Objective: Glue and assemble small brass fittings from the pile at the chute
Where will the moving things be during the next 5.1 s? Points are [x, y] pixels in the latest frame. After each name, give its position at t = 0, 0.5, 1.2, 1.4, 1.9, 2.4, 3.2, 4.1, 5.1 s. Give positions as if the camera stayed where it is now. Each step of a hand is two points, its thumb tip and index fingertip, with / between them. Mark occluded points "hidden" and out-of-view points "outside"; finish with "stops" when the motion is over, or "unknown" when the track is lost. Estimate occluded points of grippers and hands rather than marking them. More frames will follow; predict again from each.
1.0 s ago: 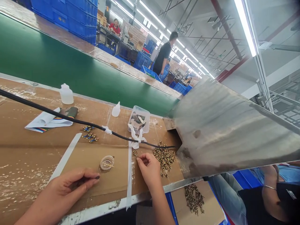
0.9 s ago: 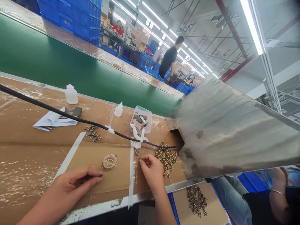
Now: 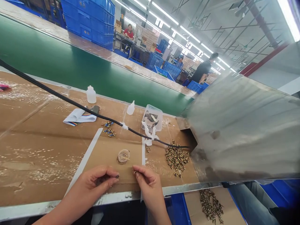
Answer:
small brass fitting: [135, 172] [129, 176] [125, 176] [124, 176] [122, 178] [123, 179] [123, 178] [122, 177] [121, 181]
left hand: [118, 178]/[118, 179] [118, 180]/[120, 181] [118, 179]/[121, 181] [117, 180]/[121, 181] [117, 181]/[122, 183] [117, 180]/[121, 183] [116, 180]/[120, 182] [117, 180]/[118, 179] [115, 181]/[118, 185]
right hand: [136, 173]/[132, 168] [130, 176]/[129, 174] [126, 177]/[126, 178] [125, 178]/[125, 180] [124, 181]/[123, 181] [123, 181]/[123, 183] [124, 180]/[123, 182] [125, 180]/[123, 182] [123, 182]/[120, 186]

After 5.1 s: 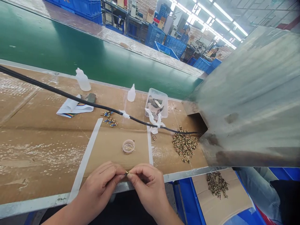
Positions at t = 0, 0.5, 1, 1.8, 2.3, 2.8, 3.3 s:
left hand: [121, 174]/[125, 177] [121, 174]/[124, 178] [120, 174]/[124, 178] [122, 174]/[125, 177] [123, 176]/[126, 177] [127, 176]/[126, 182] [127, 170]/[120, 191]
right hand: [130, 174]/[127, 178] [130, 174]/[127, 178] [130, 174]/[127, 179] [131, 174]/[128, 178] [132, 178]/[128, 181] [133, 182]/[128, 178] [132, 173]/[129, 176]

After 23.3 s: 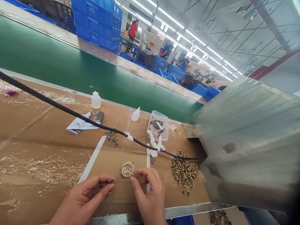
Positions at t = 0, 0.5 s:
right hand: [135, 178]/[134, 177] [136, 172]/[133, 175]

